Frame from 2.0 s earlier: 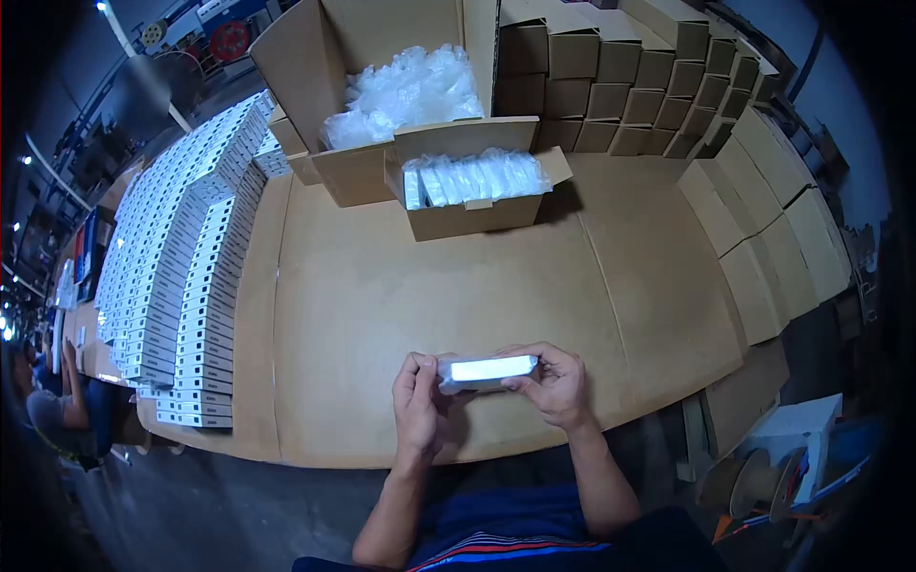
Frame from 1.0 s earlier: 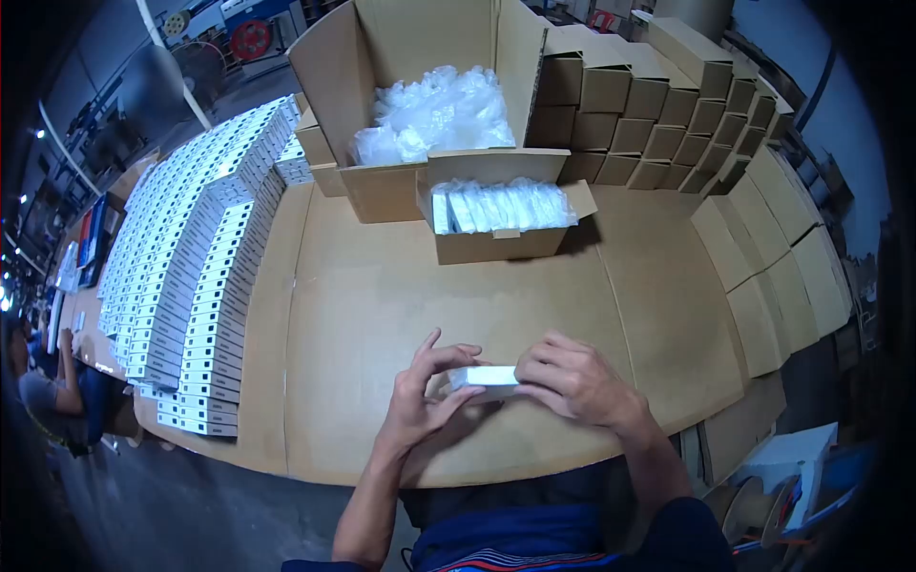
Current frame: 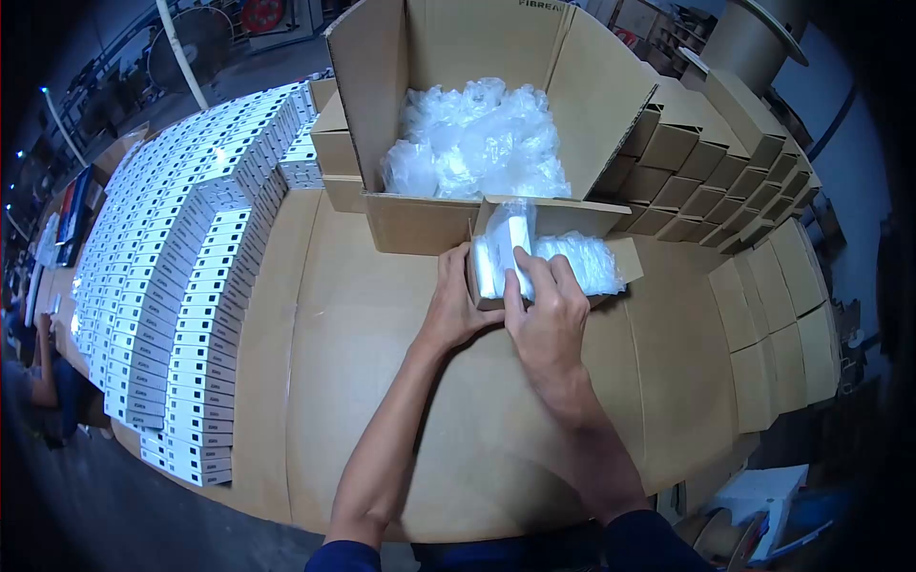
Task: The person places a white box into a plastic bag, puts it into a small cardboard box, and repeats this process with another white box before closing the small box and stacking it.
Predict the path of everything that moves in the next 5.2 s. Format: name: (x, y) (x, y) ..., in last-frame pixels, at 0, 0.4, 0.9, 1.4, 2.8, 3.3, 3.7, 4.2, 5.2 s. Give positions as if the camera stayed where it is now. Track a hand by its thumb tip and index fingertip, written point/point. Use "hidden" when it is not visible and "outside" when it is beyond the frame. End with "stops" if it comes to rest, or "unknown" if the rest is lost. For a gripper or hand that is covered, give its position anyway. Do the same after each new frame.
white box in plastic bag: (512, 250) (503, 255) (512, 283) (512, 283) (512, 283) (512, 283) hidden hidden hidden
small cardboard box: (555, 275) (555, 275) (552, 274) (578, 326) (609, 421) stops
left hand: (510, 310)/(471, 239) (501, 302)/(469, 242) (498, 300)/(476, 249) (531, 364)/(522, 294) (571, 461)/(540, 358) (579, 435)/(552, 341) (575, 458)/(543, 411) (551, 447)/(544, 423) (554, 454)/(578, 433)
right hand: (510, 279)/(519, 251) (490, 282)/(501, 257) (463, 313)/(501, 260) (606, 373)/(642, 329) (600, 454)/(656, 363) (596, 446)/(644, 371) (590, 426)/(628, 396) (586, 468)/(607, 455) (605, 458)/(613, 434)

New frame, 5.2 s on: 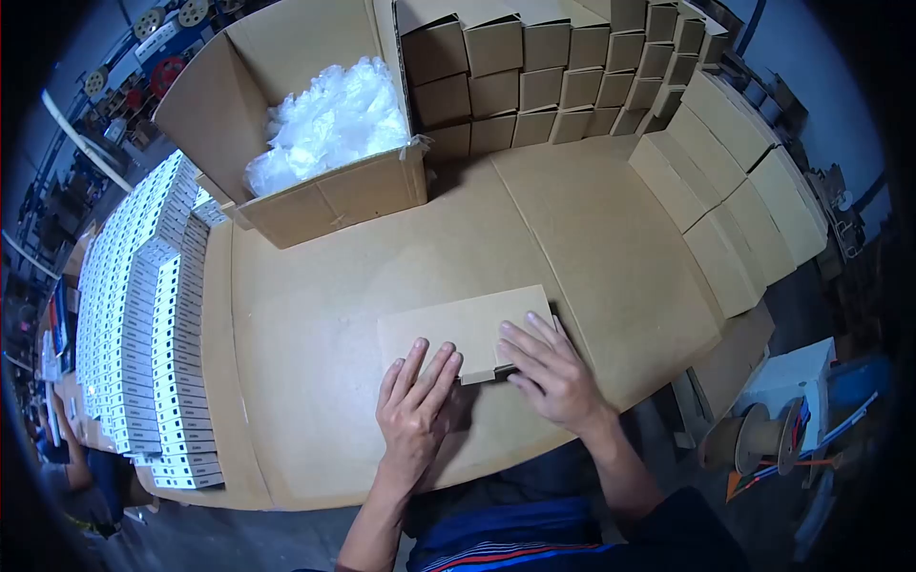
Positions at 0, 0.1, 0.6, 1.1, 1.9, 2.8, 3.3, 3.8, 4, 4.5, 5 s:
small cardboard box: (465, 336) (465, 335) (463, 317) (461, 315) (457, 310) (672, 163) (677, 162) (689, 165) stops
small cardboard box: (613, 13) (613, 13) (613, 13) (613, 13) (613, 13) (613, 13) (613, 13) (613, 13) (613, 13) outside outside
left hand: (450, 383)/(458, 355) (449, 382)/(459, 354) (461, 370)/(459, 363) (459, 358)/(456, 362) (454, 344)/(404, 310) (658, 145)/(653, 111) (664, 148)/(655, 134) (656, 91)/(645, 60) (609, 48)/(605, 19) (612, 56)/(609, 33) outside
right hand: (516, 379)/(506, 349) (502, 379)/(493, 344) (490, 357)/(497, 352) (491, 349)/(503, 353) (513, 340)/(533, 267) (703, 191)/(732, 194) (709, 200)/(728, 199) (696, 186)/(708, 183) (654, 68)/(673, 50) (607, 1)/outside outside

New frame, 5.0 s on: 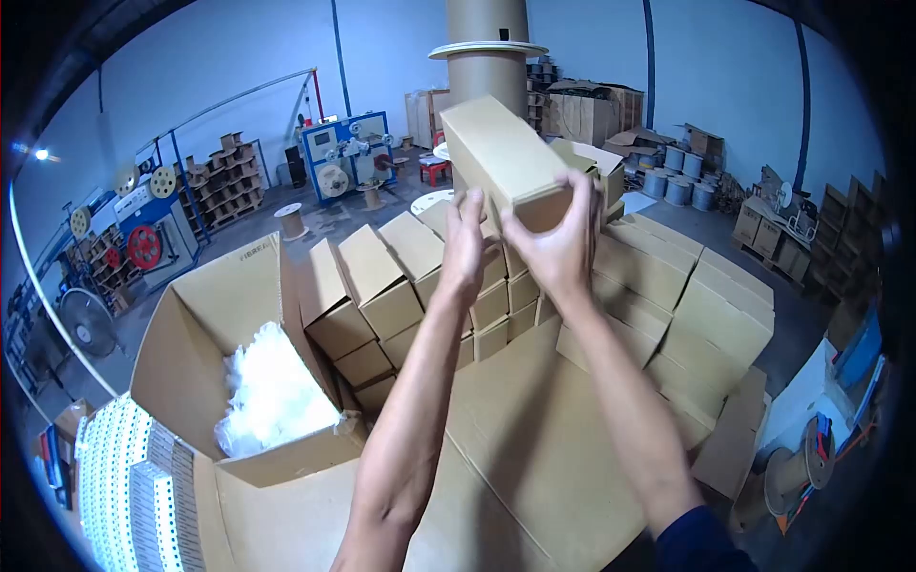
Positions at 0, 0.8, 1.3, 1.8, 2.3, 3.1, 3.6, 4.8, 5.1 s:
small cardboard box: (508, 160) outside outside outside outside (338, 473) stops
white box: hidden hidden hidden hidden hidden hidden hidden (140, 474) (169, 498)
left hand: (479, 198)/(467, 200) (341, 571)/(364, 548) outside outside outside (257, 498)/(272, 477) (209, 530)/(183, 515) (201, 509)/(165, 491) (154, 505)/(168, 500)
right hand: (512, 214)/(557, 178) outside/(456, 559) (475, 562)/(478, 549) outside/(476, 564) outside/(449, 558) (397, 433)/(385, 418) (270, 522)/(256, 507) (152, 471)/(141, 460) (179, 494)/(165, 479)

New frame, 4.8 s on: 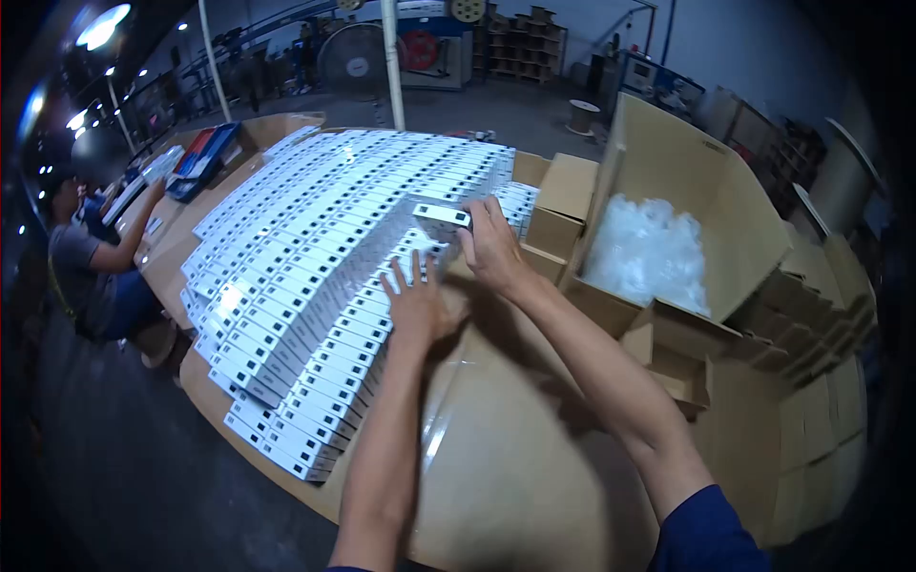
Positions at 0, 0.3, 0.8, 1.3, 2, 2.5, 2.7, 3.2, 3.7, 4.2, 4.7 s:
white box: (442, 219) (520, 278) (694, 372) (739, 269) (710, 468) (665, 535) (665, 537) (680, 535) (679, 529) (670, 543) (679, 534)
clear plastic bag: hidden hidden hidden (690, 259) (686, 504) (639, 571) (633, 566) (644, 542) (649, 537) (638, 537) (652, 528)
left hand: (463, 304)/(424, 256) (459, 269)/(462, 272) (673, 292)/(659, 287) (695, 223)/(686, 217) (693, 476)/(687, 463) (635, 557)/(632, 540) (604, 554)/(604, 536) (634, 537)/(623, 542) (660, 552)/(663, 549) (668, 500)/(663, 480) (647, 545)/(643, 524)
right hand: (468, 228)/(466, 207) (542, 284)/(543, 257) (690, 384)/(686, 379) (716, 270)/(727, 255) (716, 472)/(694, 477) (669, 539)/(653, 542) (673, 539)/(654, 548) (668, 556)/(661, 536) (660, 546)/(657, 542) (649, 561)/(653, 556) (665, 547)/(660, 542)

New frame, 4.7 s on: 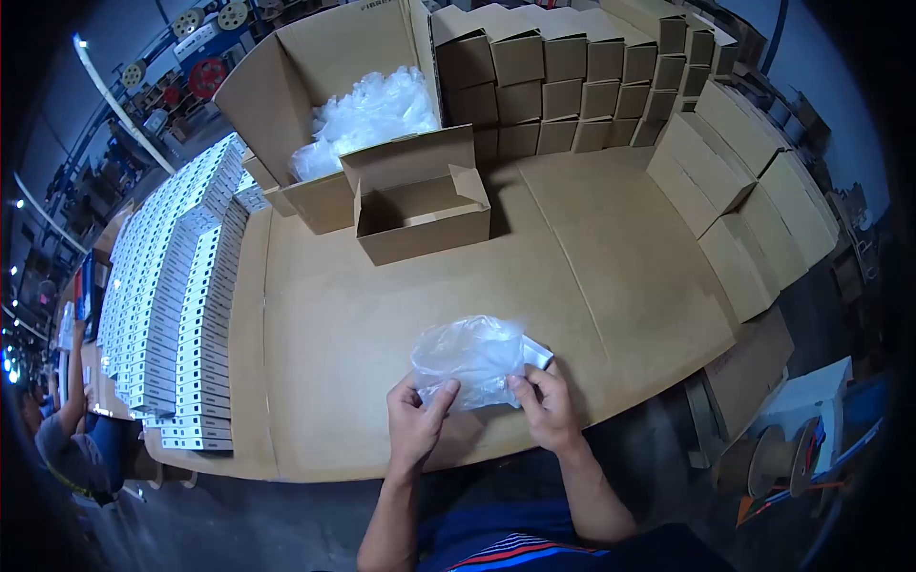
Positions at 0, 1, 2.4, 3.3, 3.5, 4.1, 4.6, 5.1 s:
white box: (524, 357) (488, 346) (471, 367) (457, 369) (463, 371) (450, 371) (401, 199) (466, 175)
clear plastic bag: (467, 363) (480, 395) (470, 357) (457, 366) (462, 366) (447, 373) (397, 191) (461, 168)
left hand: (462, 385)/(448, 362) (488, 403)/(465, 376) (422, 375)/(426, 338) (416, 360)/(436, 357) (417, 359)/(440, 362) (437, 379)/(435, 362) (389, 282)/(369, 236) (396, 268)/(354, 227)
right hand: (508, 380)/(507, 376) (525, 357)/(506, 358) (509, 351)/(509, 338) (497, 361)/(492, 349) (473, 389)/(467, 370) (466, 380)/(460, 357) (426, 203)/(440, 201) (470, 188)/(475, 177)

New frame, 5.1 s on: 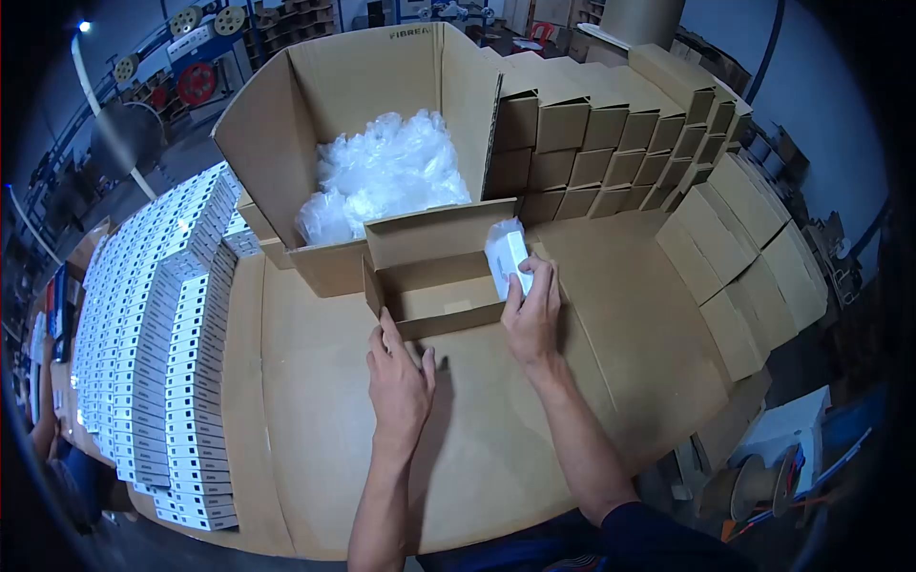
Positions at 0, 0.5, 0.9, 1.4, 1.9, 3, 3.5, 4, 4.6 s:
white box: (510, 260) (504, 265) (505, 271) (501, 280) stops
clear plastic bag: (507, 255) (503, 261) (502, 270) (500, 278) stops
white box: hidden hidden hidden hidden hidden (392, 153) (413, 151) (433, 195) (546, 377)
clear plastic bag: hidden hidden hidden hidden hidden hidden (337, 190) (395, 263) (534, 470)
left hand: (426, 355)/(382, 311) (431, 349)/(380, 308) (428, 353)/(380, 308) (249, 348)/(212, 319) (173, 272)/(170, 242) (320, 208)/(310, 196) (316, 156)/(310, 151) (336, 238)/(327, 253) (512, 453)/(497, 456)
right hand: (515, 277)/(524, 268) (511, 275)/(520, 263) (512, 278)/(517, 277) (345, 312)/(341, 281) (238, 327)/(227, 292) (385, 196)/(367, 186) (385, 181)/(382, 153) (433, 221)/(434, 245) (539, 424)/(542, 405)

